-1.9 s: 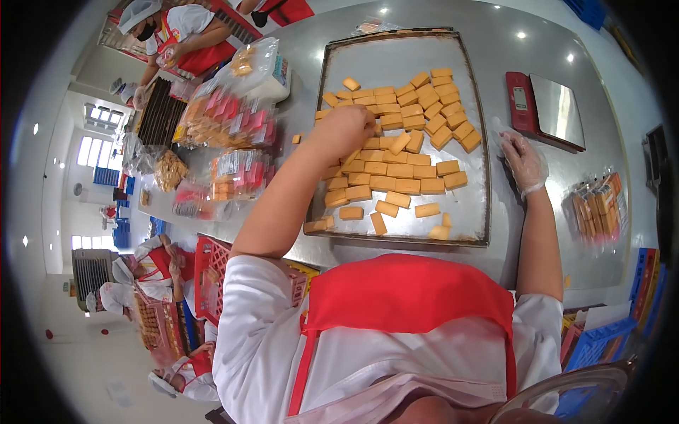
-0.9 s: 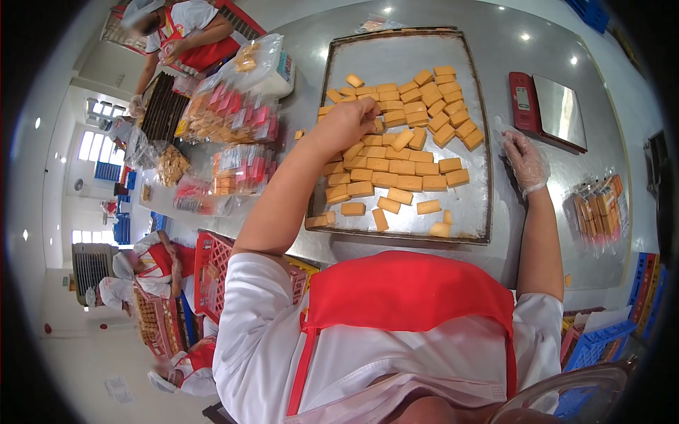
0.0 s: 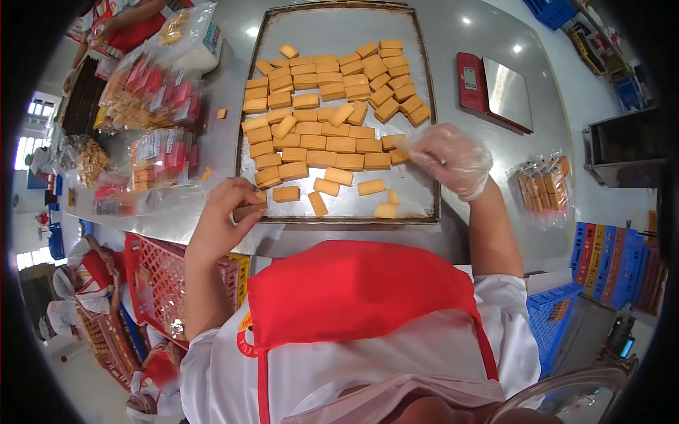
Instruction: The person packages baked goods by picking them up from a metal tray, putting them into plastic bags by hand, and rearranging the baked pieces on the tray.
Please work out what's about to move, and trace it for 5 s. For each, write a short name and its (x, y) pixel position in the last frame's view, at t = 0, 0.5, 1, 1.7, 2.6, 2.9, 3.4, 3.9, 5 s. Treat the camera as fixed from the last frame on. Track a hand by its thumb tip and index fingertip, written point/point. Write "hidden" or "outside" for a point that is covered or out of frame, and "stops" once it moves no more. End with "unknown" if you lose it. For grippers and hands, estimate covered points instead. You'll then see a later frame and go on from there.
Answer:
clear printed plastic bag: hidden hidden hidden hidden hidden hidden (108, 199) (86, 199) (285, 207)
stack of golden biscuits: (401, 155) (404, 166) (381, 171) (346, 190) (316, 185) (321, 193) (330, 198) (419, 148) (405, 160)
left hand: (257, 215)/(252, 202) (210, 199)/(207, 195) (212, 195)/(211, 193) (213, 196)/(213, 195) (213, 195)/(213, 195) (212, 195)/(212, 194) (94, 206)/(86, 219) (68, 207)/(68, 201) (290, 237)/(284, 222)
right hand: (419, 155)/(419, 147) (415, 173)/(407, 161) (387, 181)/(380, 166) (355, 194)/(334, 181) (322, 198)/(306, 173) (332, 204)/(315, 186) (342, 204)/(327, 186) (414, 165)/(429, 126) (399, 178)/(415, 135)

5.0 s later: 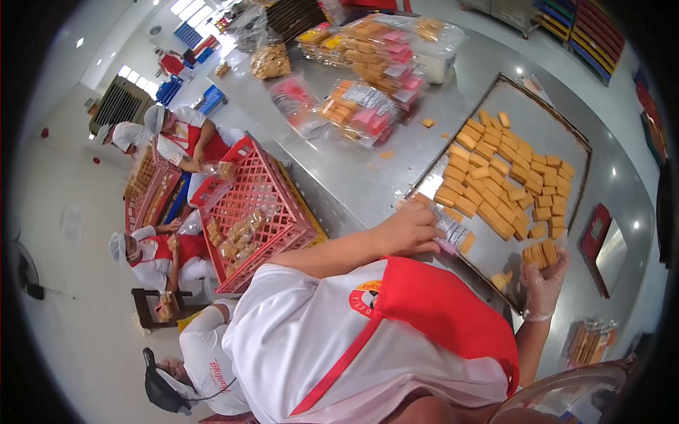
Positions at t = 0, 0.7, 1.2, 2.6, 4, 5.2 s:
clear printed plastic bag: (440, 227) (440, 226) (437, 222) (448, 226) (509, 170) (485, 252)
stack of golden biscuits: (541, 254) (532, 252) (524, 250) (463, 258) (490, 182) (466, 242)
left hand: (435, 249)/(442, 237) (432, 242)/(431, 236) (438, 243)/(435, 237) (472, 237)/(476, 233) (493, 163)/(512, 147) (463, 239)/(467, 226)
right hand: (532, 263)/(556, 243) (524, 263)/(548, 240) (511, 264)/(537, 238) (468, 272)/(456, 254) (490, 207)/(507, 166) (492, 246)/(482, 227)

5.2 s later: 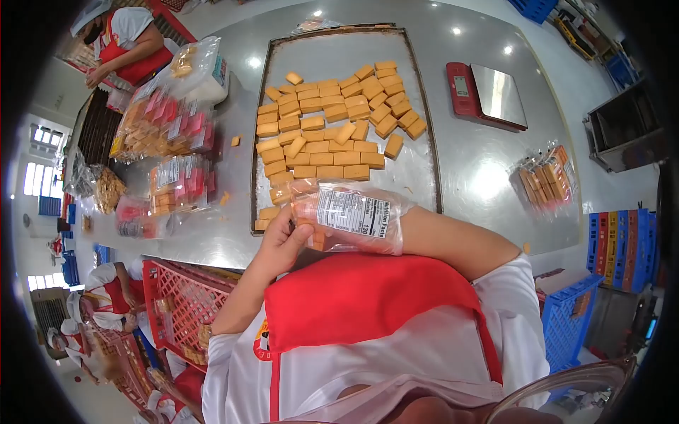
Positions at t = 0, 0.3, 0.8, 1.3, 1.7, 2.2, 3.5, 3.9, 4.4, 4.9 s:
clear printed plastic bag: (345, 215) (289, 199) (239, 194) (260, 197) (271, 197) (261, 182) (273, 167) (264, 168) (298, 161) (304, 172)
stack of golden biscuits: (310, 231) (271, 224) (241, 219) (257, 221) (264, 222) (258, 215) (250, 195) (246, 194) (268, 186) (285, 195)
stack of golden biscuits: hidden hidden hidden (414, 163) (398, 154) (374, 160) (383, 145) (396, 148) (373, 149) (371, 160)
left hand: (309, 228)/(311, 208) (251, 214)/(261, 190) (208, 209)/(225, 185) (229, 210)/(240, 190) (236, 205)/(250, 193) (229, 196)/(242, 180) (242, 188)/(240, 174) (233, 192)/(234, 175) (261, 184)/(256, 165) (266, 184)/(268, 165)
right hand: (324, 220)/(306, 209) (400, 177)/(377, 160) (423, 163)/(424, 153) (423, 165)/(422, 154) (405, 160)/(400, 151) (383, 166)/(364, 149) (378, 163)/(390, 127) (393, 162)/(403, 138) (368, 169)/(386, 125) (366, 188)/(378, 138)

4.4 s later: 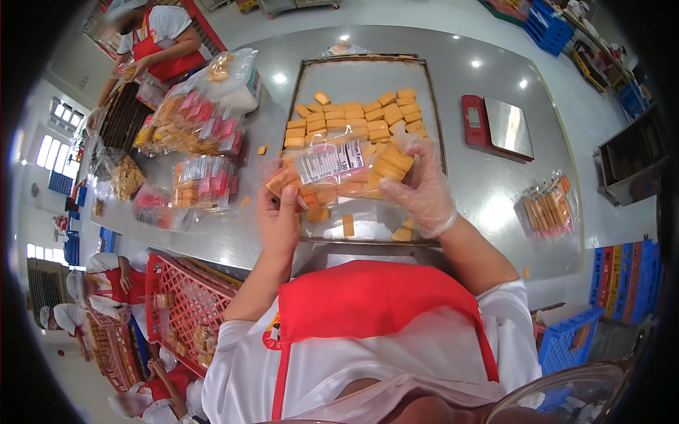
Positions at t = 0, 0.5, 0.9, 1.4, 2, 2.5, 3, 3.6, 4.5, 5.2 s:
clear printed plastic bag: (324, 172) (328, 182) (330, 188) (334, 196) (327, 182) (328, 186) (347, 203) (372, 214) (369, 216) (361, 213)
stack of golden biscuits: (295, 191) (309, 200) (308, 201) (307, 214) (303, 203) (310, 207) (322, 216) (331, 217) stops
stack of golden biscuits: (392, 166) (389, 175) (394, 190) (397, 185) (398, 180) (392, 190) (391, 207) (375, 208) (381, 208) (364, 206)
left hand: (289, 187)/(285, 171) (294, 187)/(296, 172) (296, 191)/(290, 175) (289, 193)/(302, 176) (292, 194)/(286, 174) (291, 197)/(292, 174) (312, 211)/(306, 185) (331, 222)/(332, 197) (346, 228)/(344, 205) (349, 222)/(338, 201)
right hand: (386, 183)/(404, 146) (382, 199)/(397, 157) (395, 216)/(400, 169) (395, 206)/(405, 161) (393, 203)/(407, 162) (395, 216)/(399, 171) (398, 221)/(388, 185) (411, 213)/(384, 189) (399, 211)/(388, 199) (384, 200)/(378, 197)

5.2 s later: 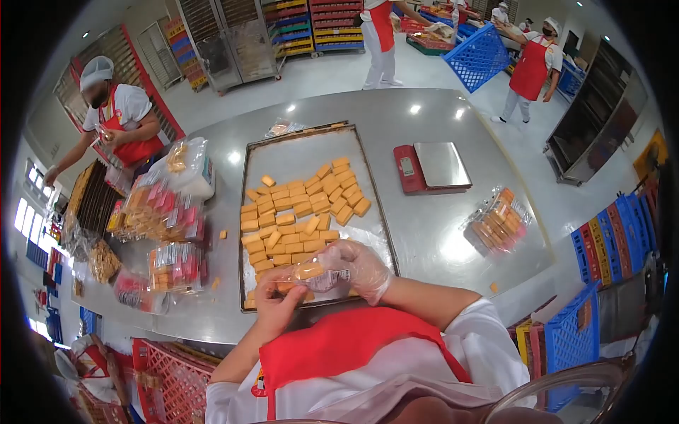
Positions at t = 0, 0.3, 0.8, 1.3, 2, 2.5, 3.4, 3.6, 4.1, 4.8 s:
clear printed plastic bag: (310, 278) (306, 282) (328, 284) (322, 286) (321, 292) (277, 273) (315, 285) (314, 290) stops
stack of golden biscuits: (286, 282) (285, 278) (296, 298) (298, 300) (278, 284) (253, 281) (274, 293) (277, 291) (279, 294) (287, 293)
stack of golden biscuits: (310, 271) (293, 273) hidden hidden hidden hidden hidden hidden hidden hidden
golden rectangular biscuit: (350, 245) (350, 245) (350, 245) (350, 245) (350, 245) (349, 249) hidden hidden (308, 292) (315, 293)
left hand: (303, 288)/(290, 271) (296, 291)/(280, 269) (294, 284)/(292, 269) (291, 282)/(288, 261) (287, 295)/(288, 277) (247, 282)/(248, 261) (286, 298)/(284, 283) (288, 298)/(289, 282) (290, 302)/(291, 286) (304, 303)/(298, 283)
right hand: (325, 263)/(321, 262) (321, 294)/(303, 274) (318, 300)/(296, 279) (315, 304)/(299, 278) (316, 307)/(296, 294) (349, 251)/(347, 246) (341, 289)/(318, 286) (333, 300)/(307, 291) (317, 289)/(312, 289) (318, 291)/(309, 292)

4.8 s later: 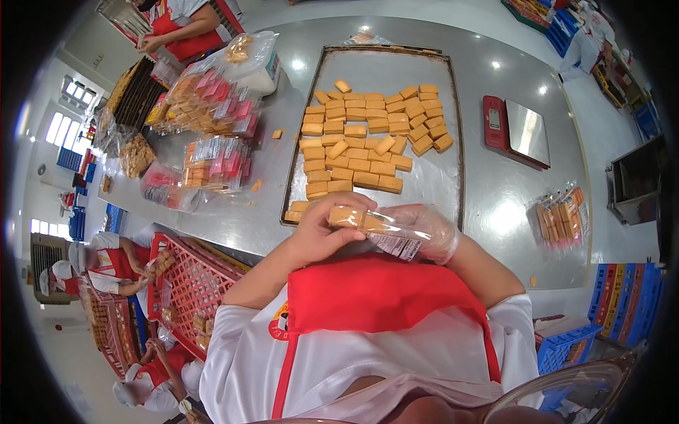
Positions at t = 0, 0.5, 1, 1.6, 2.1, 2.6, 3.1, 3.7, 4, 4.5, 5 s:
clear printed plastic bag: (382, 227) (380, 227) (377, 214) (367, 218) (367, 219) (353, 213) (353, 231) (228, 218) (243, 218) (246, 230) (259, 225)
stack of golden biscuits: (346, 217) (346, 220) (350, 223) (340, 218) (339, 215) (329, 216) (328, 228) (234, 229) (251, 227) (250, 235) (261, 233)
small stack of golden biscuits: hidden hidden hidden hidden hidden hidden hidden (406, 169) (388, 177) (399, 187) (402, 180)
left hand: (362, 233)/(363, 209) (361, 243)/(366, 215) (358, 204)/(344, 162) (355, 209)/(346, 180) (357, 213)/(346, 182) (348, 206)/(334, 169) (344, 244)/(319, 181) (222, 216)/(234, 189) (237, 214)/(254, 193) (236, 219)/(254, 196) (246, 222)/(264, 207)
right hand: (385, 224)/(370, 221) (385, 221)/(366, 219) (384, 221)/(387, 184) (377, 233)/(366, 213) (374, 245)/(361, 232) (381, 212)/(363, 196) (380, 222)/(357, 219) (417, 176)/(417, 166) (396, 183)/(399, 175) (405, 195)/(397, 175) (411, 188)/(406, 169)

